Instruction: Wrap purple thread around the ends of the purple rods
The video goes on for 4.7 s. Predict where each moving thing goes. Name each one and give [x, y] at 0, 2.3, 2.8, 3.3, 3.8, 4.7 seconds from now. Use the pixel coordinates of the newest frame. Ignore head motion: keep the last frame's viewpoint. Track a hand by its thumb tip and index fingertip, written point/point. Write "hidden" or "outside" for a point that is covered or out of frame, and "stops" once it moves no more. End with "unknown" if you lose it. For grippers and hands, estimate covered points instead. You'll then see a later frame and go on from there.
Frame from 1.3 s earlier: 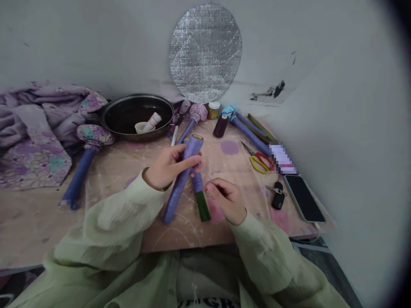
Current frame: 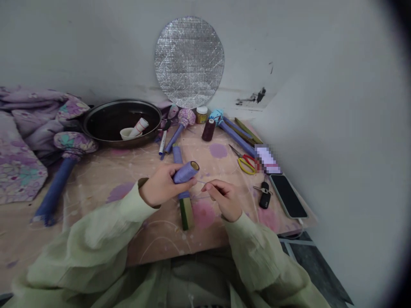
bamboo rod fully wrapped in purple thread: [183, 175] hidden [171, 169] [173, 171] [172, 169] [171, 167]
scissors with red and yellow handles: [243, 159] [202, 227] [199, 212] [198, 208] [197, 208] [218, 187]
right hand: [206, 185]/[202, 193] [230, 235]/[189, 257] [220, 216]/[184, 236] [214, 210]/[183, 234] [215, 209]/[186, 236] [220, 190]/[208, 204]

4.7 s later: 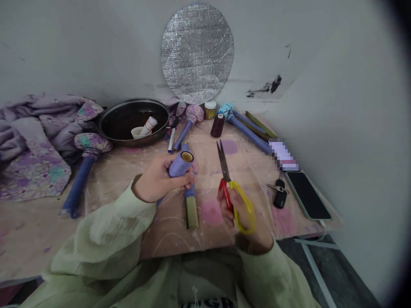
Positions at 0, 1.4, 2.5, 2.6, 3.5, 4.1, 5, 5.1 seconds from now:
bamboo rod fully wrapped in purple thread: [179, 165] [189, 174] [194, 175] [195, 177] [196, 180] [195, 185] [191, 185] [192, 184]
left hand: [198, 178]/[190, 177] [205, 185]/[201, 178] [201, 180]/[197, 172] [203, 185]/[199, 174] [204, 185]/[196, 178] [202, 192]/[197, 180] [199, 187]/[199, 177] [200, 189]/[200, 176]
right hand: [230, 188]/[218, 202] [217, 176]/[213, 182] [214, 180]/[206, 179] [211, 179]/[204, 178] [212, 187]/[207, 187] [209, 186]/[205, 186] [210, 183]/[208, 188] [210, 183]/[209, 185]

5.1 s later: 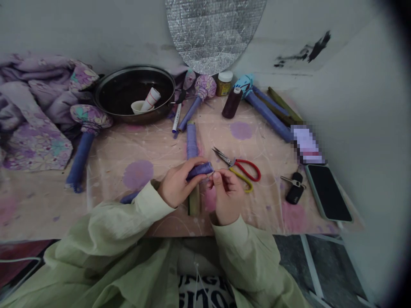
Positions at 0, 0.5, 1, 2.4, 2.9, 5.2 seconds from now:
bamboo rod fully wrapped in purple thread: [195, 171] [192, 178] [192, 185] [167, 196] [182, 191] [187, 177]
left hand: [205, 177]/[205, 162] [206, 184]/[205, 170] [207, 194]/[210, 177] [186, 220]/[187, 170] [191, 205]/[202, 169] [200, 183]/[206, 156]
right hand: [216, 172]/[215, 174] [217, 181]/[217, 173] [219, 184]/[217, 178] [193, 199]/[199, 185] [198, 202]/[206, 191] [210, 180]/[203, 176]

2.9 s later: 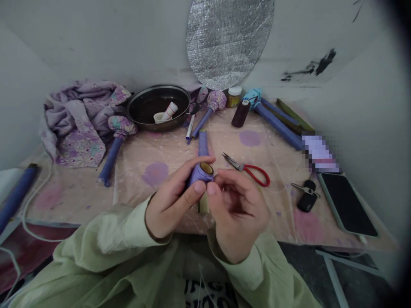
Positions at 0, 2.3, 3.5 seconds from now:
bamboo rod fully wrapped in purple thread: [198, 175] [201, 169] [196, 161]
left hand: [205, 185]/[214, 160] [212, 174]/[217, 154] [202, 165]/[207, 148]
right hand: [210, 185]/[217, 173] [220, 172]/[214, 168] [243, 164]/[242, 154]

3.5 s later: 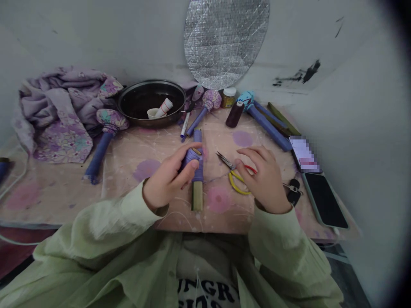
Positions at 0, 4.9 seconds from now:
scissors with red and yellow handles: [237, 169] [200, 220]
right hand: [237, 162]/[236, 153] [192, 227]/[191, 224]

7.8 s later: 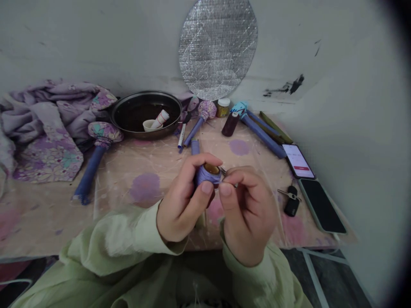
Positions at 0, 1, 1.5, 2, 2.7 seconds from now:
right hand: [225, 184]/[223, 188] [239, 178]/[234, 175] [227, 177]/[222, 177] [226, 178]/[226, 182] [220, 179]/[217, 184]

